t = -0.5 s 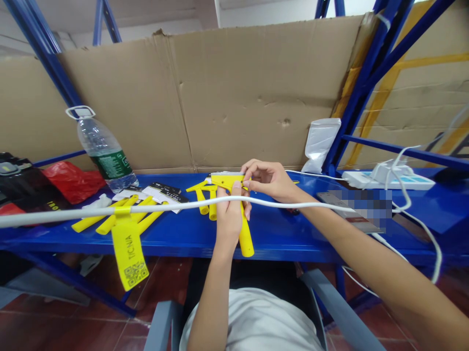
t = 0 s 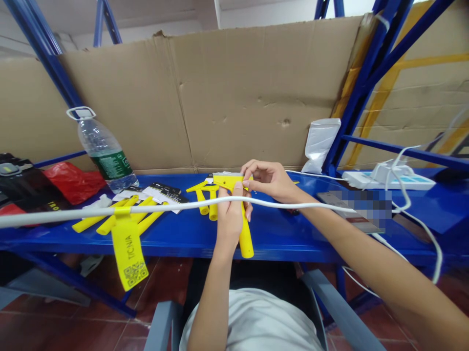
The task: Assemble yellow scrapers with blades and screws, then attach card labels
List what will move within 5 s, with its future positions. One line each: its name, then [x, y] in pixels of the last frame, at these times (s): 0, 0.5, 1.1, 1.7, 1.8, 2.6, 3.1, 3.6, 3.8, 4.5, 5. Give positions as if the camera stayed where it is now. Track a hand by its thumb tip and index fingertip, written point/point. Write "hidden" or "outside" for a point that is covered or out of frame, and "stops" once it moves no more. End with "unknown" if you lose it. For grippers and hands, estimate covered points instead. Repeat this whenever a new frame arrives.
yellow scraper with blade: [238, 204] [238, 204] [238, 204] [237, 204] [237, 203] [236, 203] [236, 203] [237, 203] [237, 203] [241, 205] [247, 212]
small metal screw: hidden hidden hidden hidden hidden hidden hidden hidden [260, 191] [259, 163] [240, 185]
left hand: [247, 177]/[241, 189] [247, 178]/[241, 189] [248, 178]/[242, 189] [244, 176]/[238, 190] [242, 175]/[236, 190] [236, 176]/[236, 194] [237, 177]/[236, 193] [241, 176]/[236, 193] [241, 176]/[236, 193] [250, 178]/[242, 192] [260, 184]/[254, 187]
right hand: [242, 186]/[248, 183] [243, 185]/[248, 182] [242, 185]/[248, 182] [241, 179]/[243, 176] [243, 172]/[245, 173] [263, 191]/[259, 192] [264, 190]/[260, 193] [267, 191]/[261, 192] [266, 191]/[262, 195] [259, 163]/[258, 165] [240, 188]/[245, 189]

